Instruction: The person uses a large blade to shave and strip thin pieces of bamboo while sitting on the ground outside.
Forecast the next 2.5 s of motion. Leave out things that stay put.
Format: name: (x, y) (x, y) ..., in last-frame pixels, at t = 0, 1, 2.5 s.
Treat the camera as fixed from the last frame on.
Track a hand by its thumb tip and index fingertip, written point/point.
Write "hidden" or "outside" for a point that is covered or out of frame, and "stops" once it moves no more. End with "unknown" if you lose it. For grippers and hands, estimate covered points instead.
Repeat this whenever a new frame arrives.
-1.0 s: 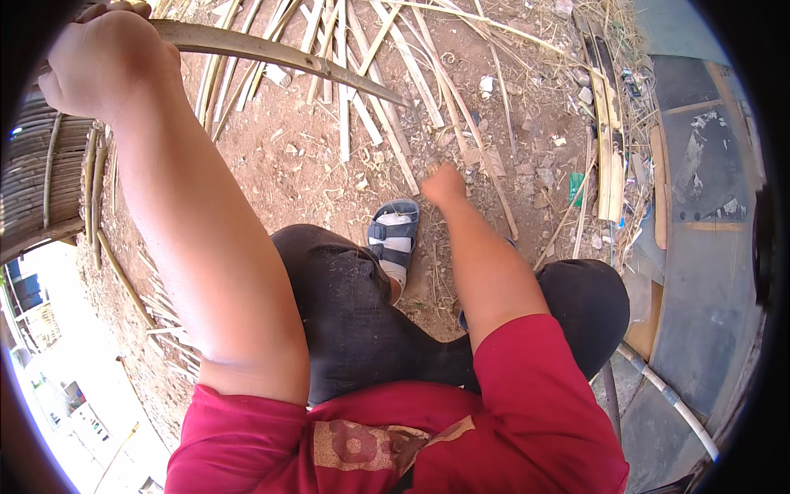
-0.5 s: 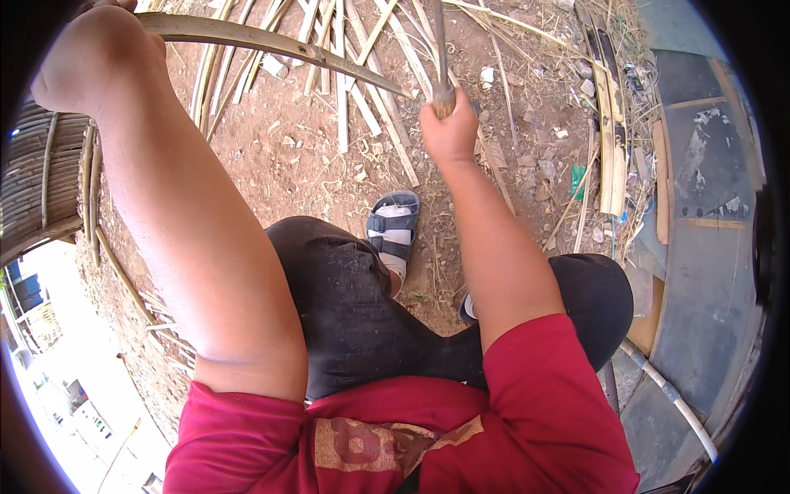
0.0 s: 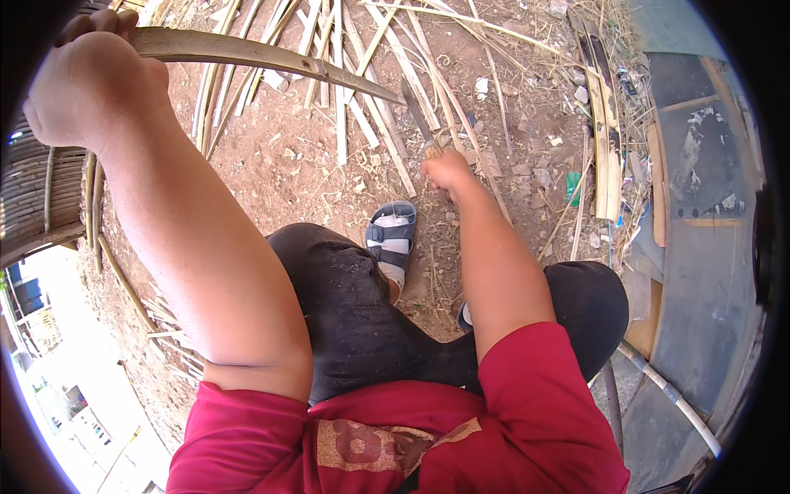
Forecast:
large machete blade with wooden handle: (418, 117) (433, 80) (428, 70)
right hand: (427, 169)/(429, 165) (429, 138)/(440, 129) (422, 130)/(430, 119)

